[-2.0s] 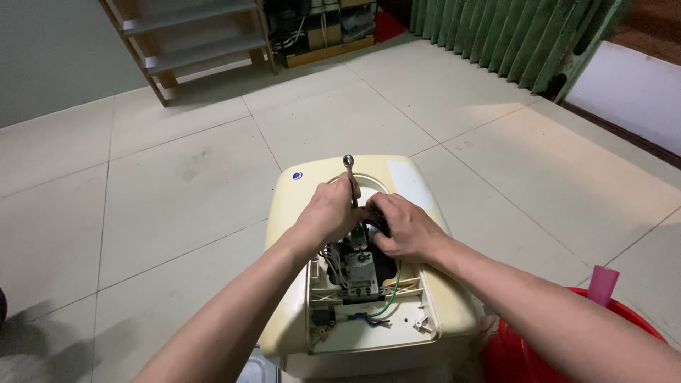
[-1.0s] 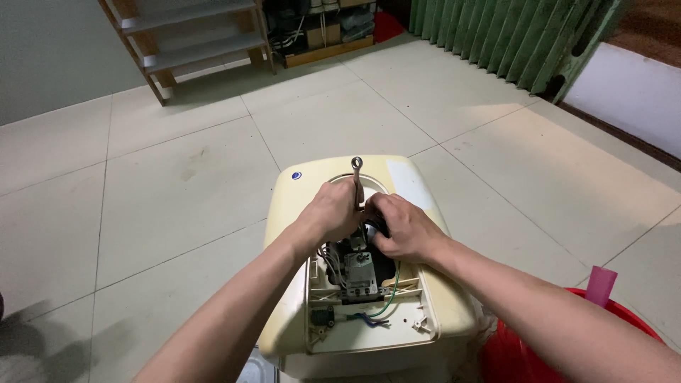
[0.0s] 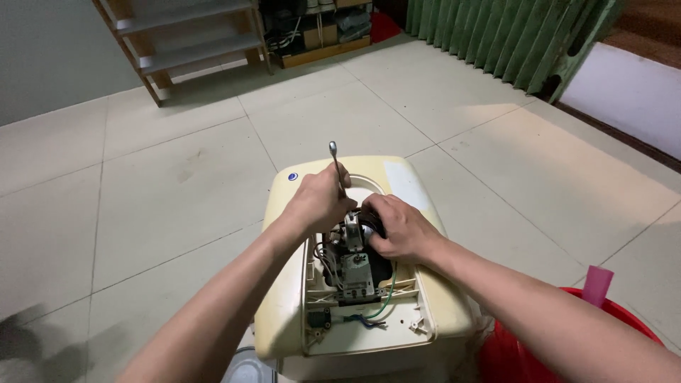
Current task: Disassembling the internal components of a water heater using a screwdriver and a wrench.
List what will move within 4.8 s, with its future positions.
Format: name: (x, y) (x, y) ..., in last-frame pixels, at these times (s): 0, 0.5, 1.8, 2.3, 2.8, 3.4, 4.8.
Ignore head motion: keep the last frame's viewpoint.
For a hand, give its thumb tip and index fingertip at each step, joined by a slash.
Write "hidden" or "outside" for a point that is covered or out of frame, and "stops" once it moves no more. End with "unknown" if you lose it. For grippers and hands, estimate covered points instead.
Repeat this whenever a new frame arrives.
silver combination wrench: (338, 176) (351, 187) (357, 183) (362, 184) (373, 189) (297, 173) (307, 179)
left hand: (350, 205)/(347, 189) (356, 214)/(352, 200) (361, 219)/(359, 208) (361, 214)/(364, 209) (359, 215)/(364, 203) (318, 181)/(309, 173) (320, 182)/(313, 178)
right hand: (377, 234)/(366, 209) (375, 234)/(366, 209) (362, 240)/(366, 226) (362, 242)/(368, 228) (363, 243)/(367, 234) (354, 227)/(357, 221) (373, 232)/(351, 215)

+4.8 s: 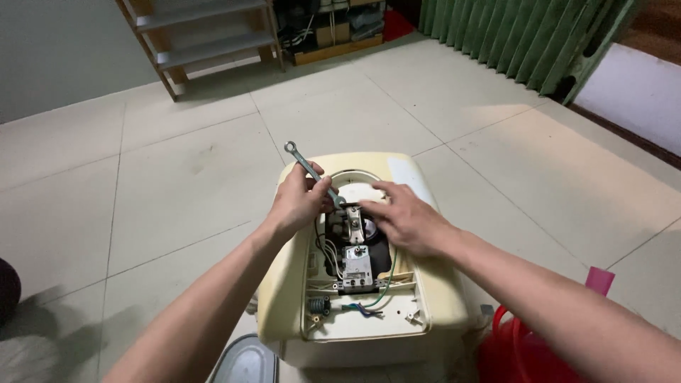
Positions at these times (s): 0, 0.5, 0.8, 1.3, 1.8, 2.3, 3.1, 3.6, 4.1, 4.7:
silver combination wrench: (315, 176) (315, 192) (316, 194) (313, 199) (313, 198) (346, 178) (351, 173) (359, 182) (351, 189) (336, 196)
left hand: (327, 179)/(321, 174) (326, 191)/(322, 190) (324, 192)/(323, 193) (321, 195)/(322, 197) (324, 197)/(322, 198) (358, 193)/(351, 181) (362, 198)/(353, 180) (361, 214)/(358, 195) (363, 217)/(354, 206) (355, 211)/(345, 205)
right hand: (377, 228)/(356, 212) (362, 236)/(367, 223) (365, 234)/(368, 224) (366, 232)/(369, 223) (368, 225)/(374, 223) (374, 225)/(376, 223) (385, 238)/(378, 224) (377, 231)/(374, 215) (370, 226)/(371, 211) (365, 228)/(365, 216)

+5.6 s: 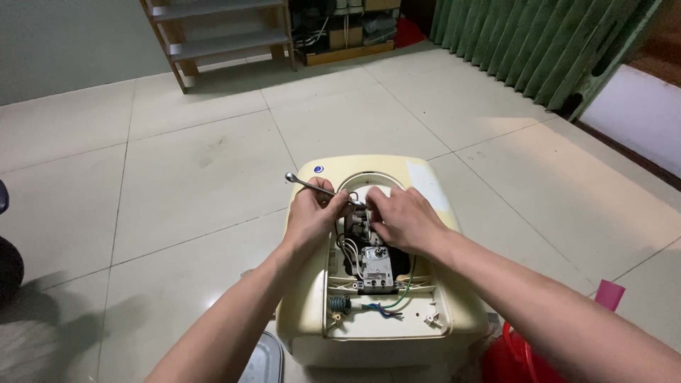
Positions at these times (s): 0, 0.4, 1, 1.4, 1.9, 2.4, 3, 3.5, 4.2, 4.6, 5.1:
silver combination wrench: (325, 191) (326, 190) (328, 193) (330, 202) (362, 232) (338, 250) (353, 267) (347, 252) (345, 233) (328, 225) (325, 221)
left hand: (343, 195)/(333, 194) (344, 191)/(335, 194) (353, 196)/(342, 198) (359, 210)/(347, 208) (376, 252)/(374, 239) (339, 249)/(331, 244) (337, 279)/(341, 273) (330, 248)/(335, 261) (348, 239)/(348, 235) (333, 230)/(329, 227) (325, 224)/(319, 223)
right hand: (376, 225)/(372, 203) (383, 261)/(377, 245) (386, 254)/(373, 234) (399, 241)/(393, 225) (401, 250)/(396, 243) (387, 260)/(383, 248) (376, 266)/(371, 252) (378, 266)/(376, 254) (378, 256)/(375, 251) (380, 256)/(381, 253) (378, 257)/(383, 250)

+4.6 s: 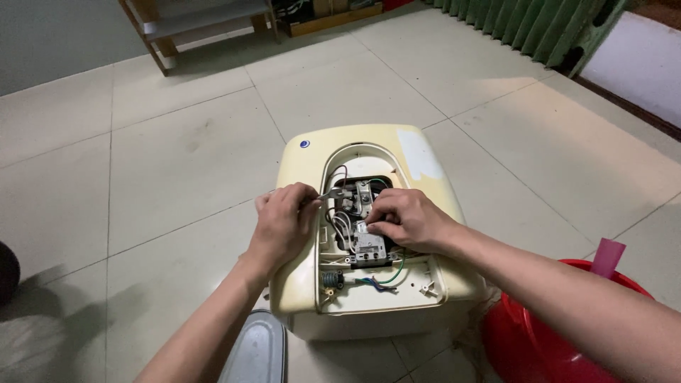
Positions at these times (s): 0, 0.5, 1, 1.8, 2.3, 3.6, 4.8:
silver combination wrench: (317, 199) (313, 195) (324, 205) outside hidden hidden hidden
orange and black screwdriver: hidden hidden hidden outside (152, 371) (114, 328) (114, 328)
left hand: (322, 203)/(318, 201) (313, 198)/(307, 197) (323, 205)/(317, 204) outside outside (338, 327)/(318, 315) (346, 313)/(335, 308)
right hand: (372, 227)/(373, 224) (370, 229)/(376, 221) (375, 227)/(379, 220) (397, 216)/(401, 205) (403, 213)/(407, 206) (424, 298)/(412, 288) (439, 292)/(414, 272)

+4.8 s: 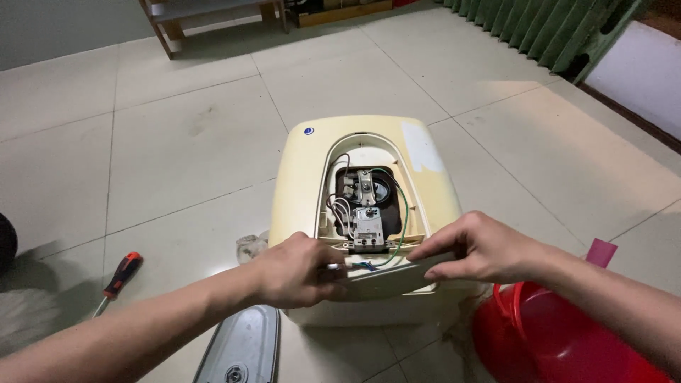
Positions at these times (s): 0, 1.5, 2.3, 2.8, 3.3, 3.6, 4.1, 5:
silver combination wrench: hidden hidden (252, 255) (252, 256) (254, 252) (253, 258) (254, 233) (250, 246)
left hand: (341, 294)/(330, 289) (331, 301)/(319, 298) (332, 300)/(325, 293) (331, 296)/(331, 285) stops
right hand: (432, 277)/(409, 258) (430, 274)/(417, 265) (425, 282)/(410, 278) (425, 282)/(415, 277) (426, 284)/(414, 278) (427, 285)/(414, 280) (423, 285)/(415, 283) (423, 292)/(419, 286)

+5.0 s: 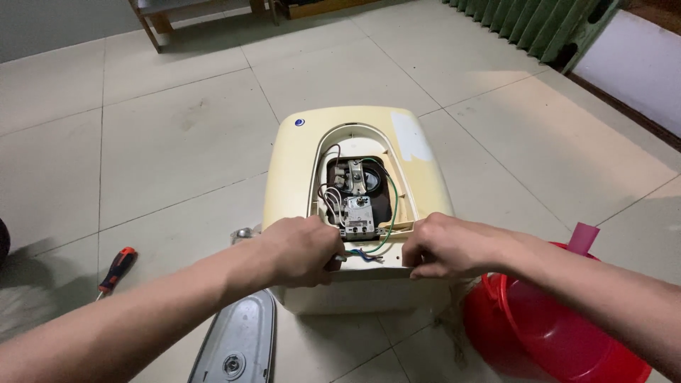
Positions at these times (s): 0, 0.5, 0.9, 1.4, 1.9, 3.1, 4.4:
silver combination wrench: (247, 233) (250, 237) (253, 244) (265, 246) (251, 234) (265, 234) (367, 231)
left hand: (328, 278)/(324, 267) (328, 274)/(321, 267) (334, 284)/(330, 272) (334, 277)/(324, 267) (346, 274)/(335, 263) (341, 264)/(333, 260) (387, 209)/(376, 238)

